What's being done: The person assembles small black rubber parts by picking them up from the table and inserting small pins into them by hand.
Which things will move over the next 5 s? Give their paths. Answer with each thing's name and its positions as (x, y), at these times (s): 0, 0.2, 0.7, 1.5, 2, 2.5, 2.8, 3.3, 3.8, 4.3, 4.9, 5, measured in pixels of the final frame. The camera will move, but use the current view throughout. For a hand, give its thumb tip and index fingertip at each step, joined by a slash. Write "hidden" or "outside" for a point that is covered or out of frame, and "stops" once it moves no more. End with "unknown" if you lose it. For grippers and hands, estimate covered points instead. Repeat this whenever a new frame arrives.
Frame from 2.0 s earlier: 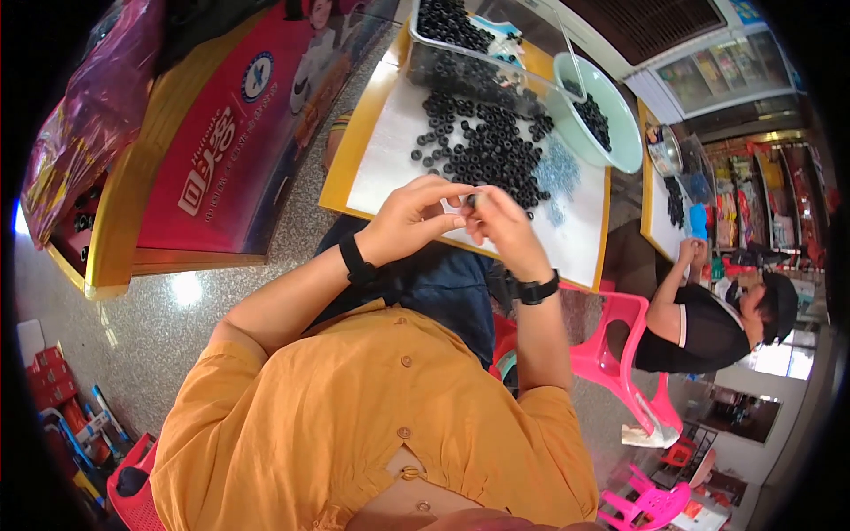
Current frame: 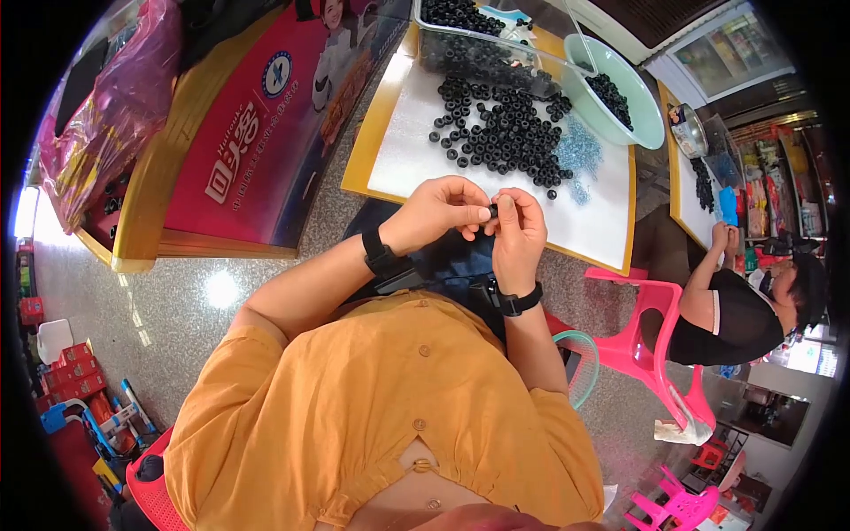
small black rubber wheel: (493, 211) (492, 217) (489, 209) (479, 192) (474, 183) (475, 181) (480, 188) (487, 204) (486, 205) (485, 204) (484, 209) (483, 212)
small black rubber wheel: hidden hidden hidden hidden hidden (498, 121) (515, 175) (500, 201) (496, 207) (495, 206) (492, 211) (492, 214)
left hand: (487, 210)/(488, 206) (488, 216)/(495, 210) (488, 217)/(493, 203) (484, 211)/(492, 209) (473, 187)/(478, 181) (475, 188)/(480, 180) (479, 198)/(486, 182) (489, 216)/(491, 198) (487, 219)/(491, 198) (485, 216)/(488, 197) (484, 222)/(491, 201) (483, 224)/(492, 202)
right hand: (506, 199)/(502, 193) (498, 202)/(497, 197) (501, 201)/(495, 198) (491, 213)/(489, 203) (504, 110)/(501, 109) (505, 124)/(503, 120) (522, 173)/(508, 164) (505, 203)/(504, 192) (500, 209)/(500, 196) (495, 209)/(496, 196) (503, 209)/(497, 195) (505, 208)/(492, 193)

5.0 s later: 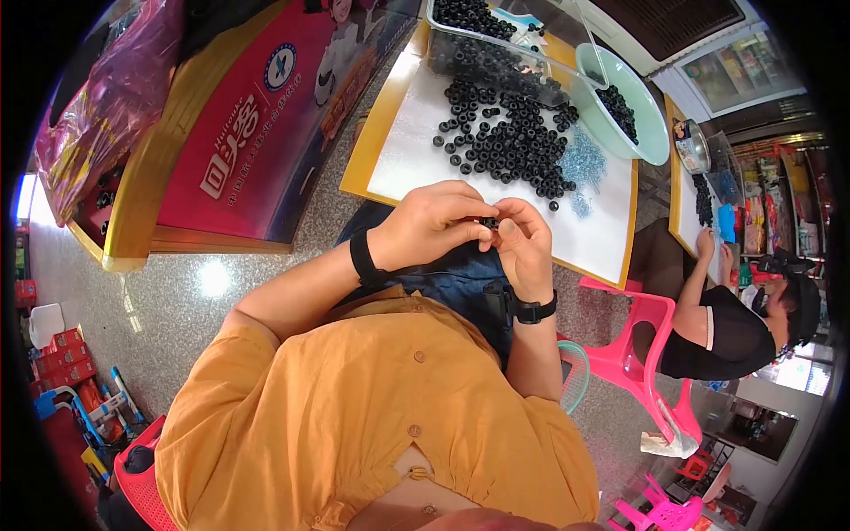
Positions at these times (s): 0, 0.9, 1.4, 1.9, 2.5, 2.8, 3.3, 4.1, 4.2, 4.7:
small black rubber wheel: hidden hidden hidden hidden (505, 165) (492, 196) (489, 221) stops
left hand: (485, 235)/(495, 212) (482, 232)/(495, 212) (475, 203)/(480, 180) (471, 206)/(474, 194) (481, 188)/(483, 195) (480, 191)/(490, 208) (485, 221)/(498, 220) (483, 217)/(490, 214) (484, 218)/(490, 214) (488, 223)/(496, 216)
right hand: (508, 219)/(495, 203) (498, 216)/(475, 216) (629, 118)/(652, 110) (543, 119)/(545, 115) (506, 171)/(508, 156) (488, 206)/(491, 187) (505, 226)/(500, 203) (595, 211)/(598, 208) (598, 212)/(601, 211) (562, 219)/(559, 210)

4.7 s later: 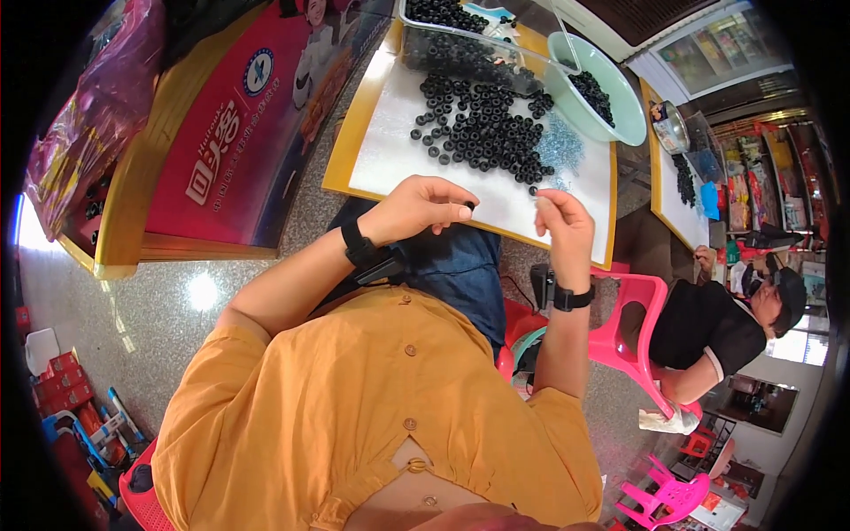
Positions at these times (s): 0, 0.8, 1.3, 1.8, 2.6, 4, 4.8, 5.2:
small black rubber wheel: (469, 206) (464, 194) (461, 187) (456, 181) (466, 197) (465, 204) hidden hidden
small black rubber wheel: hidden hidden hidden hidden (489, 197) (474, 205) hidden hidden
left hand: (468, 211)/(475, 204) (465, 204)/(476, 211) (460, 192)/(466, 186) (458, 185)/(466, 179) (467, 207)/(472, 194) (464, 217)/(472, 198) (454, 197)/(456, 182) (453, 200)/(455, 190)
right hand: (540, 203)/(537, 195) (477, 212)/(473, 196) (496, 109)/(491, 107) (485, 102)/(487, 98) (499, 196)/(494, 189) (485, 193)/(457, 200) (578, 111)/(587, 98) (517, 107)/(514, 102)

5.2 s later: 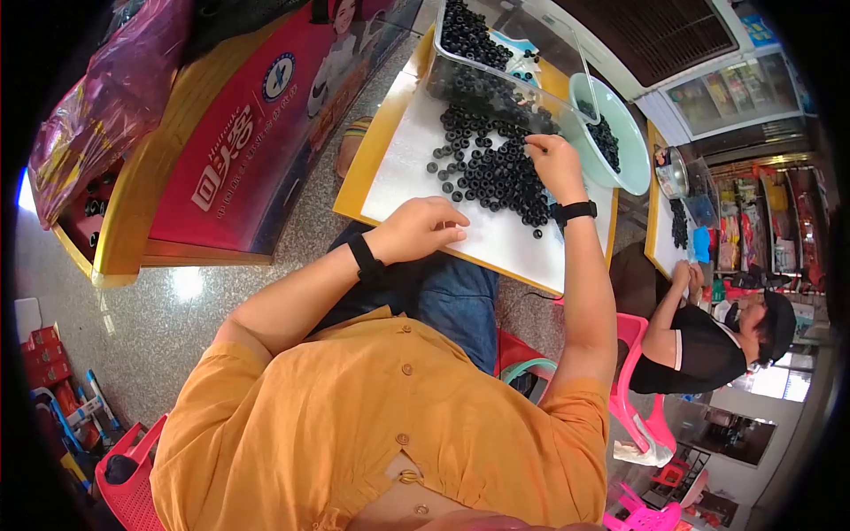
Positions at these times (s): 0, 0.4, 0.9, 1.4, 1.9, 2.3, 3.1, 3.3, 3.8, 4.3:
small black rubber wheel: hidden hidden (470, 212) (465, 229) (455, 217) (459, 220) (469, 222) (471, 222) (460, 219) (461, 218)
left hand: (462, 236)/(464, 225) (462, 237)/(467, 225) (462, 223)/(469, 198) (463, 242)/(473, 222) (456, 226)/(461, 213) (460, 226)/(466, 213) (478, 243)/(490, 239) (472, 228)/(480, 222) (459, 224)/(464, 218) (462, 224)/(466, 214)
right hand: (532, 145)/(529, 140) (488, 140)/(491, 138) (482, 206)/(467, 210) (485, 227)/(465, 232) (576, 236)/(576, 226) (576, 236)/(578, 233) (488, 247)/(484, 235) (495, 221)/(489, 209) (457, 141)/(445, 124) (523, 170)/(519, 148)

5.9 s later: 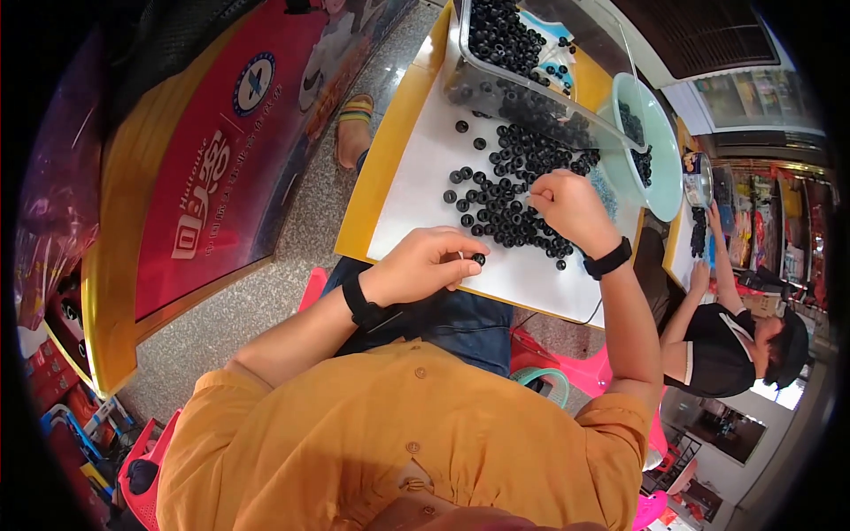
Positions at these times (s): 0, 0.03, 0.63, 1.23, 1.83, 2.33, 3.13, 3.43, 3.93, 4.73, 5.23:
small black rubber wheel: (478, 259) (478, 259) (481, 252) (492, 278) (490, 287) (491, 309) (492, 305) (493, 301) hidden hidden hidden
small black rubber wheel: hidden hidden (526, 221) (506, 282) (497, 288) (497, 312) hidden hidden hidden hidden hidden
thin metal pin: (462, 256) (462, 255) (463, 250) (476, 274) hidden hidden hidden hidden hidden hidden hidden
left hand: (478, 270)/(486, 256) (478, 269)/(486, 256) (482, 263)/(488, 247) (489, 287)/(501, 268) (489, 295)/(501, 279) (487, 322)/(503, 308) (489, 315)/(504, 303) (490, 313)/(508, 296) (494, 298)/(503, 265) (487, 247)/(494, 245) (481, 272)/(485, 263)
right hand: (540, 196)/(540, 193) (538, 198)/(538, 195) (531, 225)/(530, 217) (510, 289)/(511, 273) (504, 292)/(504, 274) (506, 310)/(489, 299) (513, 305)/(490, 294) (508, 300)/(490, 294) (669, 180)/(694, 167) (514, 223)/(516, 211) (585, 248)/(584, 241)

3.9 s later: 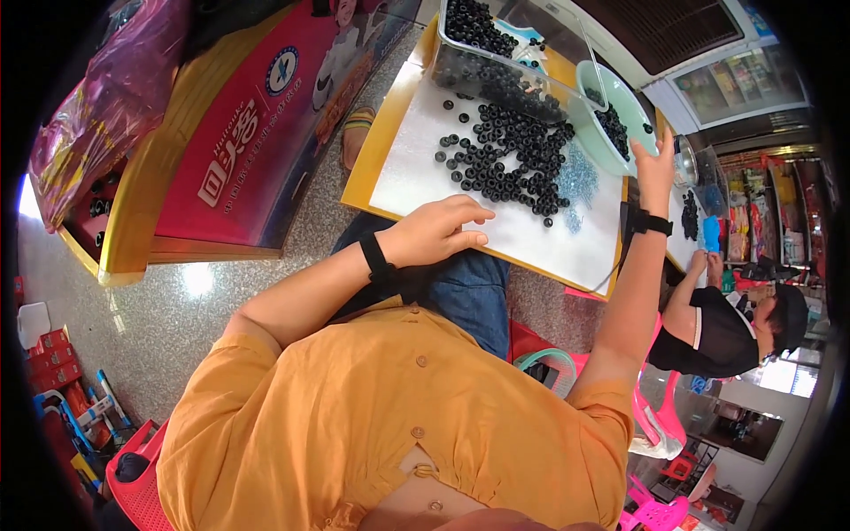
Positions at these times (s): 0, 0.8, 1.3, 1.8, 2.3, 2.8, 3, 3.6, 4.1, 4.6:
left hand: (485, 242)/(491, 216) (475, 196)/(482, 201) (472, 224)/(476, 221) (472, 231)/(474, 227) (470, 228)/(473, 224) (481, 222)/(482, 217) (475, 213)/(475, 208) (477, 220)/(470, 217) (473, 210)/(469, 212) (470, 199)/(475, 208)
right hand: (636, 138)/(659, 126) (498, 178)/(499, 169) (571, 212)/(570, 207) (594, 224)/(592, 214) (585, 220)/(587, 217) (486, 226)/(490, 217) (490, 218)/(488, 215) (486, 215)/(486, 217) (505, 214)/(508, 206) (497, 215)/(498, 210)

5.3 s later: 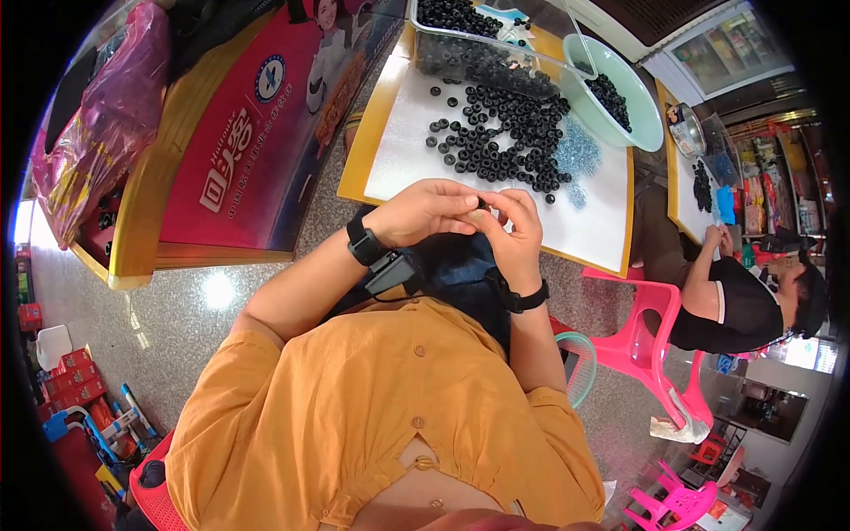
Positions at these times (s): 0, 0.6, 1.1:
right hand: (477, 212)/(484, 194) (521, 205)/(523, 197) (494, 213)/(495, 202)

